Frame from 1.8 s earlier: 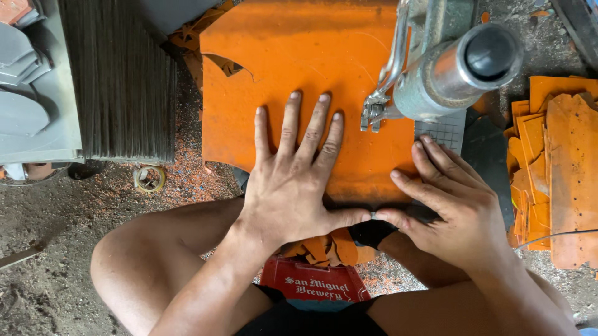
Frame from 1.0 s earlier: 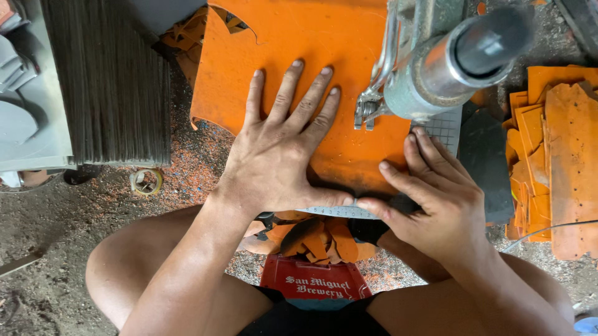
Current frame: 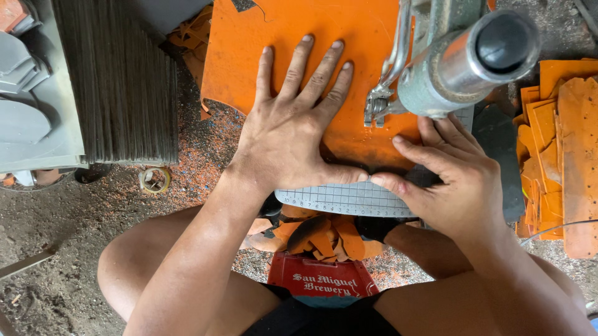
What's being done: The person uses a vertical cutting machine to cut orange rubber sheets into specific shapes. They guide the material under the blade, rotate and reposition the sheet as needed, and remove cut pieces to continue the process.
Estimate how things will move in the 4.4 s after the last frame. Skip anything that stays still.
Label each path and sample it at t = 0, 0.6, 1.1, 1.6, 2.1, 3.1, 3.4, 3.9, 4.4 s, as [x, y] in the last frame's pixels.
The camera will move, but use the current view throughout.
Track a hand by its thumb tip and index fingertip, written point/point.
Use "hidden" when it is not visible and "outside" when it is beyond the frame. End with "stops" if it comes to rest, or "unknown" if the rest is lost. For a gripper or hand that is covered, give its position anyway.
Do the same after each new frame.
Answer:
large orange rubber sheet: [310, 49] [316, 39] [321, 33] [335, 30] [364, 33] [378, 28] [384, 22] [506, 12] [534, 19]
left hand: [363, 184]/[344, 66] [359, 169]/[354, 50] [354, 156]/[359, 46] [348, 146]/[359, 60] [342, 133]/[365, 56] [351, 97]/[382, 41] [357, 91]/[388, 34] [366, 81]/[391, 33] [375, 74]/[393, 41]
right hand: [378, 180]/[402, 140] [372, 166]/[402, 130] [369, 155]/[400, 124] [378, 158]/[403, 123] [404, 146]/[425, 118] [393, 147]/[417, 105] [393, 142]/[416, 103] [386, 143]/[412, 113] [384, 138]/[423, 100]

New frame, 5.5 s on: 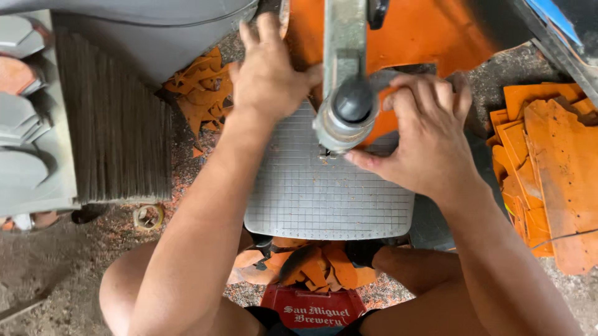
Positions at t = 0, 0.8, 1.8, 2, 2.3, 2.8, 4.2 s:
large orange rubber sheet: [397, 28] [279, 85] [255, 118] [257, 115] [257, 111] [259, 110] [258, 102]
small cut orange rubber piece: [383, 121] [436, 118] stops
left hand: [322, 73]/[272, 23] [278, 157]/[245, 101] [312, 213]/[284, 164] [310, 212]/[284, 162] [308, 209]/[285, 158] [310, 210]/[287, 160] [311, 200]/[289, 149]
right hand: [347, 157]/[390, 104] [322, 244]/[338, 213] [357, 212]/[355, 199] [356, 210]/[354, 198] [357, 210]/[352, 198] [356, 210]/[353, 197] [355, 202]/[350, 190]

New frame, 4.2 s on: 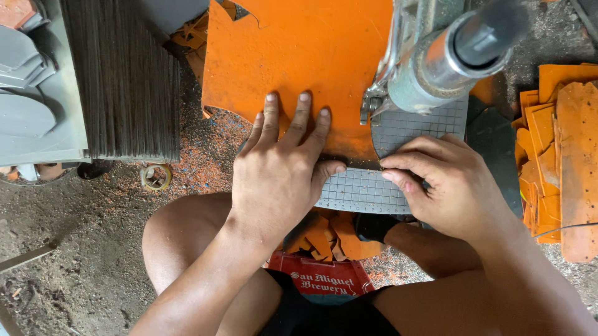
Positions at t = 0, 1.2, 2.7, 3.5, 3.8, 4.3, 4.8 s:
large orange rubber sheet: [294, 56] [295, 48] [258, 62] [240, 94] [242, 91] [242, 82] [243, 69]
left hand: [343, 171]/[324, 113] [345, 149]/[327, 94] [333, 152]/[322, 117] [348, 168]/[337, 135] [349, 162]/[341, 130] [352, 147]/[347, 115] [358, 132]/[350, 98]
right hand: [389, 176]/[386, 163] [388, 153]/[391, 141] [405, 119]/[405, 108] [421, 88]/[427, 79] [426, 81]/[431, 72] [431, 71]/[434, 60] [431, 52]/[429, 40]

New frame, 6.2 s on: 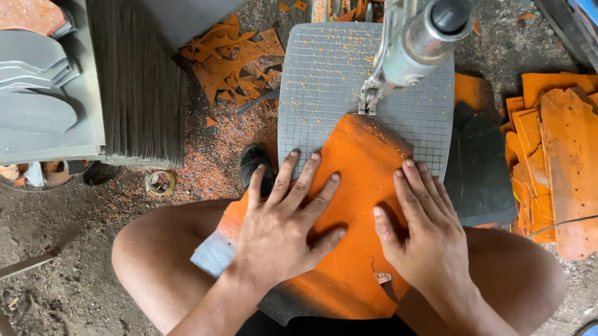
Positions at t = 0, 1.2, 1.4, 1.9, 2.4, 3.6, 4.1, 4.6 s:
large orange rubber sheet: [332, 224] [335, 218] [336, 218] [335, 212] [335, 199] [337, 176] [348, 171] [370, 163]
left hand: [343, 232]/[334, 175] [349, 241]/[339, 169] [356, 259]/[338, 185] [339, 289]/[362, 238] [335, 283]/[359, 226] [344, 263]/[371, 201] [358, 259]/[383, 189] [412, 238]/[414, 168]
right hand: [379, 208]/[401, 172] [379, 169]/[391, 129] [381, 165]/[392, 125] [383, 158]/[392, 117] [384, 143]/[391, 105] [397, 113]/[395, 96] [404, 94]/[401, 87] [408, 74]/[394, 64]

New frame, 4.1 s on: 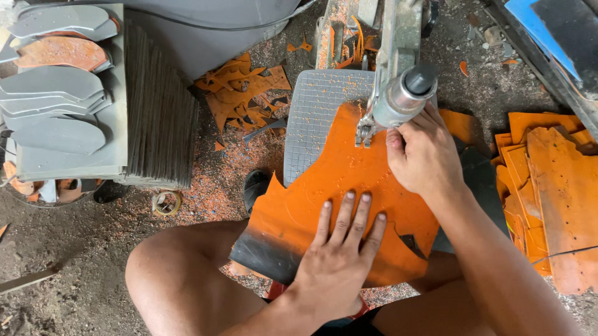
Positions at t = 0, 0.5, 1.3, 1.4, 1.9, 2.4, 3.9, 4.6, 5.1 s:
large orange rubber sheet: [346, 196] [366, 189] [381, 193] [380, 189] [380, 181] [381, 172] [378, 147] [381, 133] [373, 122]
left hand: [354, 279]/[377, 214] [404, 261]/[405, 195] [340, 268]/[347, 230] [337, 266]/[345, 227] [332, 256]/[343, 218] [329, 244]/[343, 206] [378, 225]/[371, 183] [397, 211]/[383, 171] [427, 209]/[388, 163]
right hand: [395, 131]/[392, 125] [398, 114]/[386, 105] [394, 213]/[403, 184] [394, 212]/[403, 183] [394, 204]/[402, 177] [395, 197]/[402, 169] [388, 188]/[386, 170] [400, 167]/[394, 150] [413, 144]/[415, 129]

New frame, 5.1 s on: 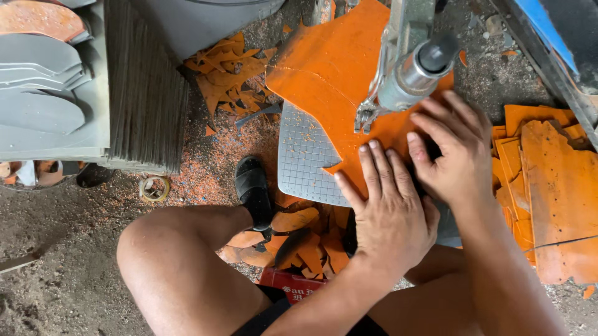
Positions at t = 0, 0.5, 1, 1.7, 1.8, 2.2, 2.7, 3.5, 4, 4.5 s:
large orange rubber sheet: [374, 107] [361, 94] [353, 83] [340, 78] [336, 78] [313, 91] [310, 103] [313, 101] [311, 98] [306, 93]
left hand: [425, 200]/[387, 151] [326, 176]/[322, 134] [330, 173]/[322, 131] [310, 118]/[294, 58] [314, 124]/[296, 69] [330, 166]/[281, 114] [335, 177]/[290, 130] [341, 181]/[314, 126] [339, 180]/[316, 131] [330, 169]/[318, 129]
right hand: [414, 132]/[416, 116] [343, 187]/[392, 136] [354, 182]/[395, 127] [383, 178]/[393, 105] [386, 178]/[394, 106] [400, 165]/[408, 93] [396, 157]/[405, 104] [404, 159]/[419, 116] [407, 157]/[417, 110] [406, 150]/[422, 110]

